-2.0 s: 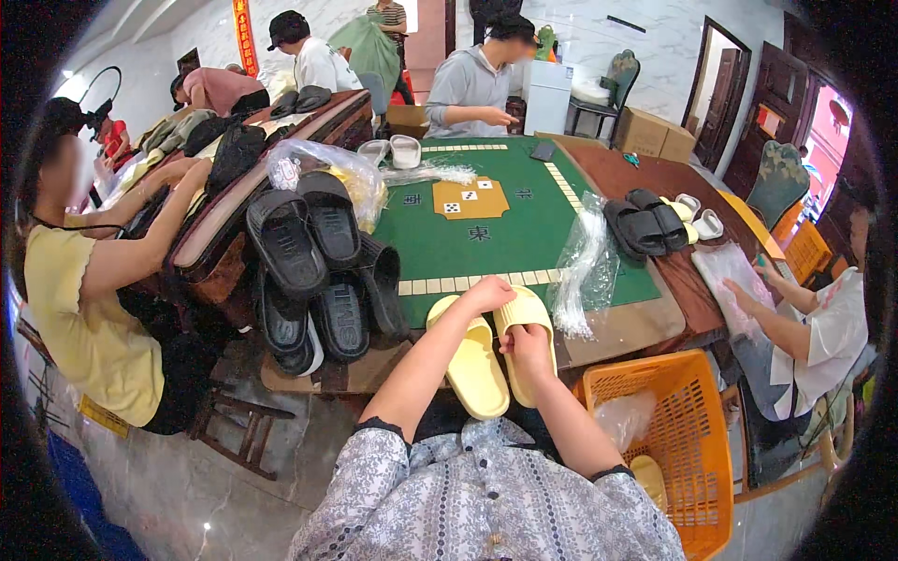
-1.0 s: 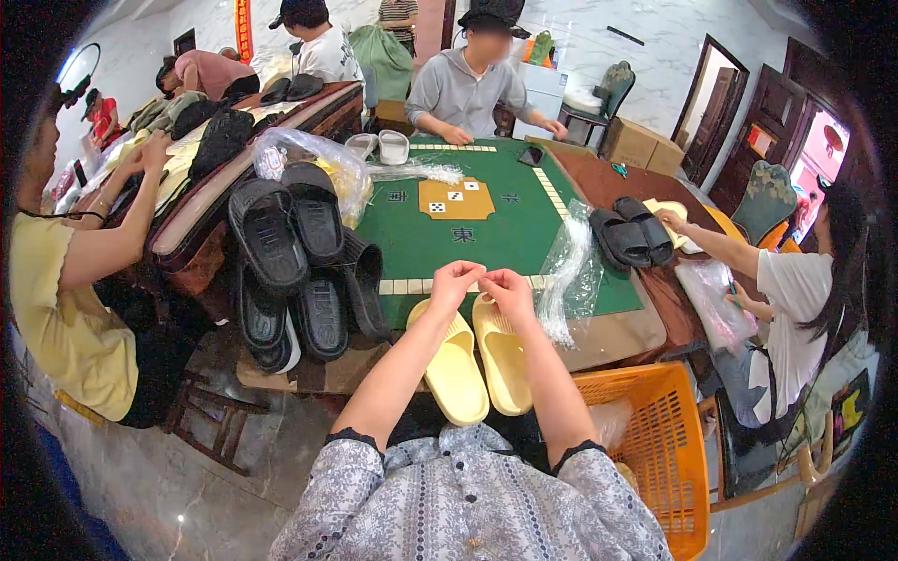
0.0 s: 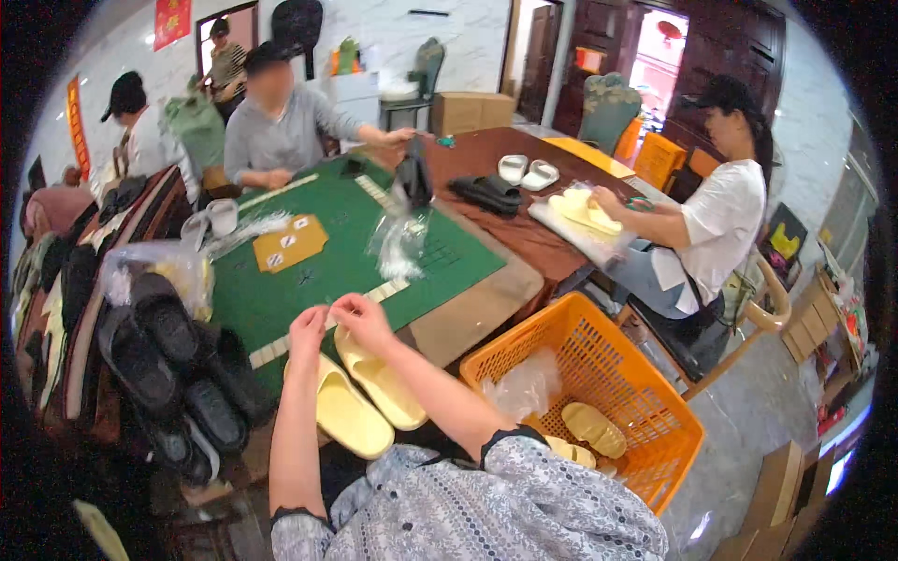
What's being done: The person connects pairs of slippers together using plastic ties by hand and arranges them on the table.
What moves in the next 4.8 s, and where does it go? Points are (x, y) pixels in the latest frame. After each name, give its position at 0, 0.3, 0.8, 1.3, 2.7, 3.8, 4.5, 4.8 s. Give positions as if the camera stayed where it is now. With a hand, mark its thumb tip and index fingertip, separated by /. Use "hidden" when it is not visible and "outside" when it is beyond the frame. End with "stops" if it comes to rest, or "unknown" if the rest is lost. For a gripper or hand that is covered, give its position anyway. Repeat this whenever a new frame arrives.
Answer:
yellow slipper: (341, 408) (341, 408) (341, 408) (341, 408) (346, 403) (263, 291) (239, 311) (261, 308)
yellow slipper: (382, 381) (382, 381) (382, 381) (382, 381) (382, 381) (302, 342) (278, 316) (302, 314)
thin white plastic tie: (330, 313) (346, 304) (339, 308) (341, 308) (356, 294) hidden hidden hidden
left hand: (322, 308)/(328, 307) (338, 299)/(339, 296) (333, 302)/(334, 298) (336, 303)/(336, 298) (375, 367)/(337, 344) (229, 265)/(223, 258) (226, 299)/(231, 267) (313, 351)/(318, 330)
right hand: (334, 309)/(335, 309) (349, 303)/(350, 299) (345, 307)/(347, 308) (347, 307)/(349, 308) (357, 292)/(357, 290) (430, 348)/(432, 348) (563, 458)/(571, 455) (556, 438)/(550, 444)

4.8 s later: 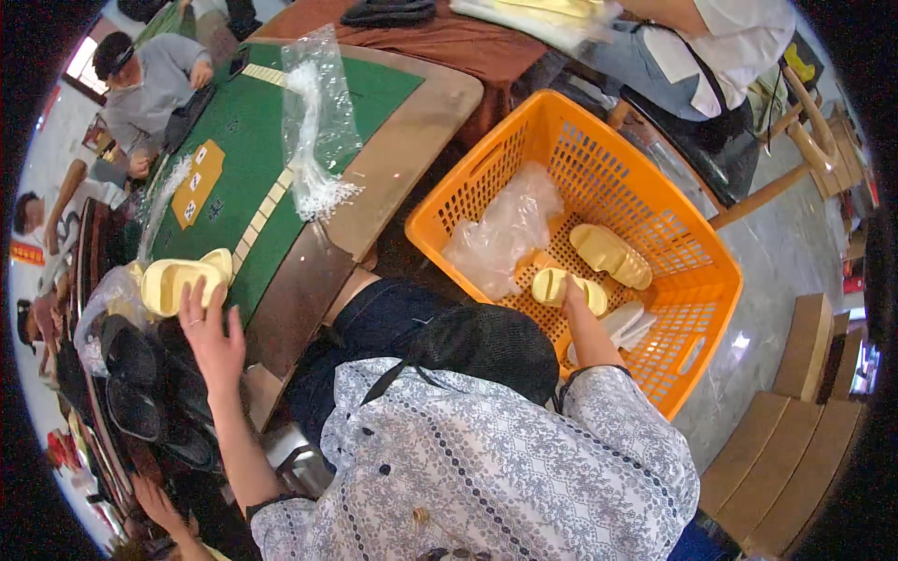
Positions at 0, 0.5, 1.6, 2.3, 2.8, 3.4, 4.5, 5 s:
yellow slipper: (215, 266) (194, 310) stops
yellow slipper: (568, 290) (480, 142) (278, 349) (283, 346) (284, 342) (241, 367) (278, 358) (284, 335)
yellow slipper: hidden (462, 243) (259, 316) (242, 345) (226, 354) stops
thin white plastic tie: hidden hidden hidden hidden (371, 166) (300, 341) (274, 324) (275, 312)
left hand: (226, 309)/(219, 286) (276, 343)/(264, 325) (262, 337)/(240, 313) (263, 325)/(240, 309) (264, 324)/(241, 308) (304, 352)/(287, 338) (237, 306)/(245, 313) (251, 282)/(253, 283)
right hand: (569, 272)/(564, 278) (529, 220)/(520, 206) (367, 282)/(349, 278) (283, 301)/(277, 305) (371, 160)/(380, 155) (308, 352)/(318, 347) (275, 332)/(289, 325) (275, 329)/(283, 318)

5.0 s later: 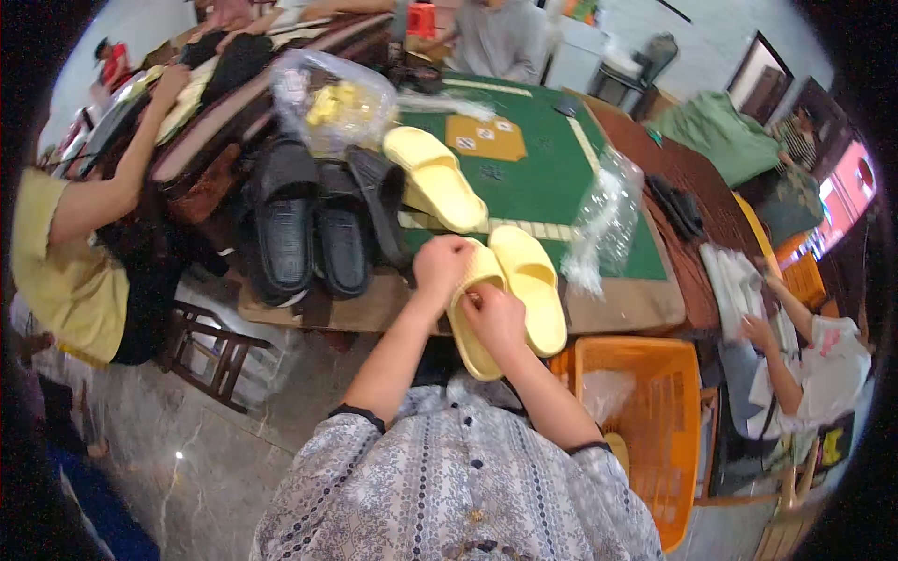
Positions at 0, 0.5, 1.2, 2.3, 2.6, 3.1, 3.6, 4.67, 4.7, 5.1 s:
yellow slipper: (476, 310) (479, 314) (480, 316) (457, 326) stops
yellow slipper: (530, 288) (530, 288) (530, 288) (516, 318) stops
thin white plastic tie: (467, 285) (478, 250) (477, 252) (515, 276) (506, 272) (509, 242) (493, 238) stops
left hand: (473, 248)/(466, 247) (476, 246)/(468, 250) (476, 246)/(469, 251) (516, 259)/(513, 264) (507, 252)/(505, 255) (496, 239)/(496, 241) (485, 233)/(486, 227) stops
right hand: (465, 296)/(474, 296) (608, 343)/(609, 345) (649, 317)/(648, 320) (513, 289)/(508, 301) (511, 293)/(507, 302) (522, 263)/(533, 255) (496, 245)/(498, 244) stops

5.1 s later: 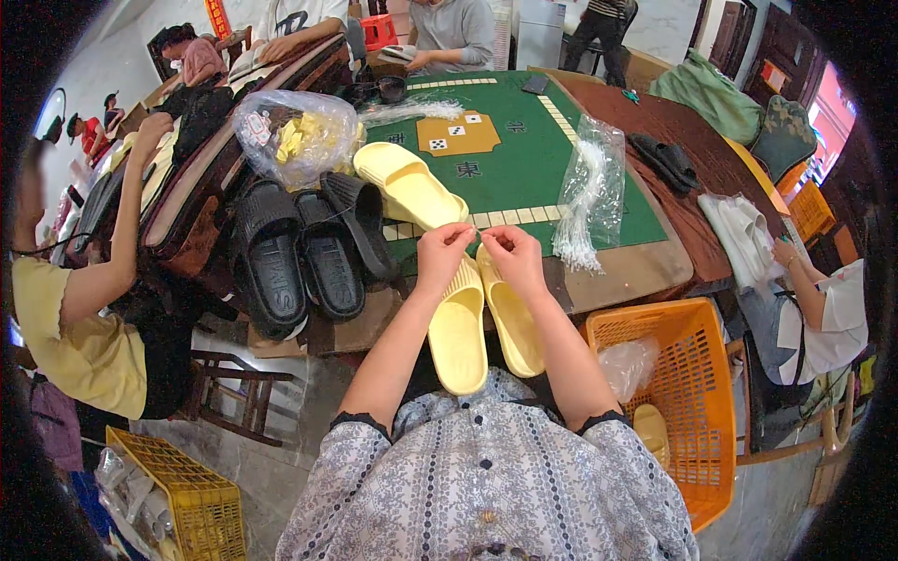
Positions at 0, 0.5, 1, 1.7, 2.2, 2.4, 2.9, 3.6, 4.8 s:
yellow slipper: (457, 327) (457, 327) (457, 327) (456, 330) (446, 304) (442, 297) (308, 178) (308, 173) (305, 189)
yellow slipper: (512, 314) (512, 314) (512, 314) (512, 314) (499, 312) (492, 313) (381, 191) (366, 183) (359, 190)
thin white plastic tie: (477, 233) (480, 237) (484, 241) (501, 237) (516, 242) hidden hidden hidden hidden
left hand: (471, 231)/(471, 227) (475, 238)/(473, 235) (479, 245)/(479, 243) (497, 261)/(480, 242) (491, 291)/(472, 256) (484, 288)/(477, 257) (353, 167)/(343, 137) (359, 202)/(346, 157) (448, 324)/(447, 318)
right hand: (485, 236)/(487, 235) (486, 239)/(488, 241) (488, 241)/(490, 243) (506, 229)/(505, 233) (522, 230)/(523, 234) (532, 230)/(527, 236) (561, 245)/(557, 245) (603, 422)/(601, 428) (625, 425)/(638, 417)

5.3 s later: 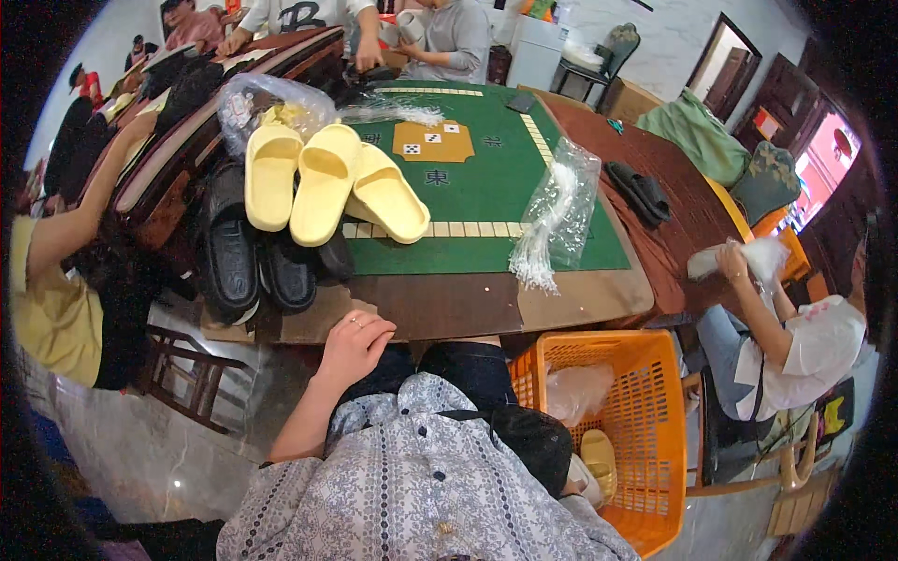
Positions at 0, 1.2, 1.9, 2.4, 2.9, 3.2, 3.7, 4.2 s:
yellow slipper: hidden (427, 286) (434, 310) (389, 312) (413, 315) stops
yellow slipper: hidden (462, 237) (485, 251) (475, 307) (469, 309) (465, 299) stops
thin white plastic tie: hidden hidden hidden hidden hidden hidden (527, 278) (460, 333)
left hand: (389, 334)/(388, 329) (390, 307)/(384, 282) (412, 329)/(402, 290) (389, 247)/(384, 230) (418, 235)/(411, 228) (419, 280)/(413, 258) (455, 339)/(452, 319) (454, 345)/(456, 331)
right hand: (561, 428)/(576, 422) (537, 270)/(548, 242) (533, 276)/(543, 250) (531, 286)/(516, 263) (488, 291)/(478, 269) (555, 281)/(554, 270) (537, 288)/(532, 283) (461, 339)/(467, 328)

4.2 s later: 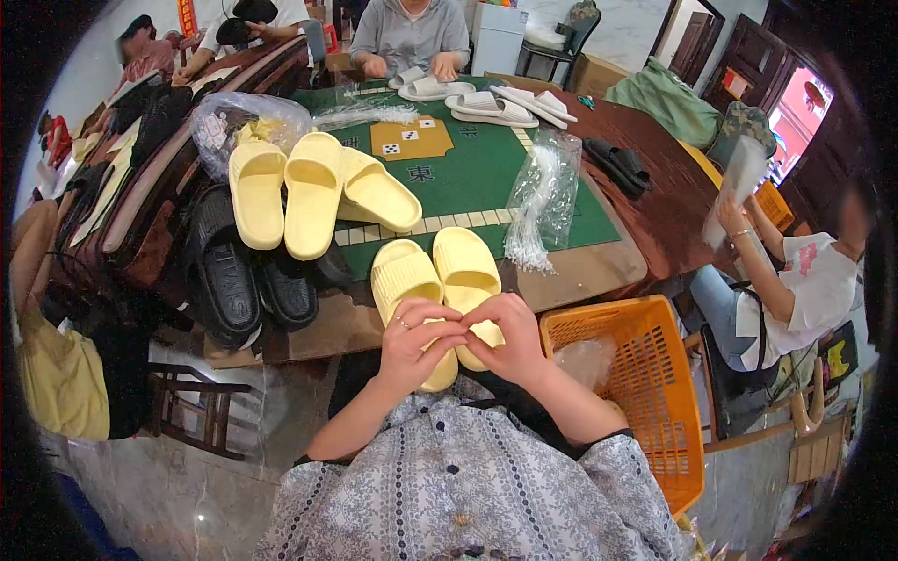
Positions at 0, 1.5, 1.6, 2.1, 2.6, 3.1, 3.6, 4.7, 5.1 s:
yellow slipper: (411, 306) (425, 324) (423, 320) (427, 319) (427, 318) (447, 323) (438, 322) (422, 339) (422, 339)
yellow slipper: (469, 288) (469, 288) (469, 288) (469, 288) (469, 288) (469, 288) (469, 288) (484, 313) (470, 320)
thin white plastic tie: (464, 325) (431, 297) (431, 294) (431, 288) (426, 288) (445, 294) (421, 258) (468, 280) (459, 284)
left hand: (461, 338)/(460, 324) (422, 260)/(401, 271) (420, 259)/(412, 266) (421, 252)/(406, 263) (387, 263)/(386, 261) (430, 252)/(422, 253) (420, 257)/(415, 256) (468, 259)/(461, 256) (457, 272)/(452, 268)
right hand: (466, 332)/(471, 320) (430, 306)/(438, 307) (432, 305)/(440, 306) (432, 301)/(438, 302) (433, 300)/(440, 303) (451, 311)/(458, 312) (590, 342)/(590, 343) (471, 295)/(468, 305) (468, 303)/(462, 302)

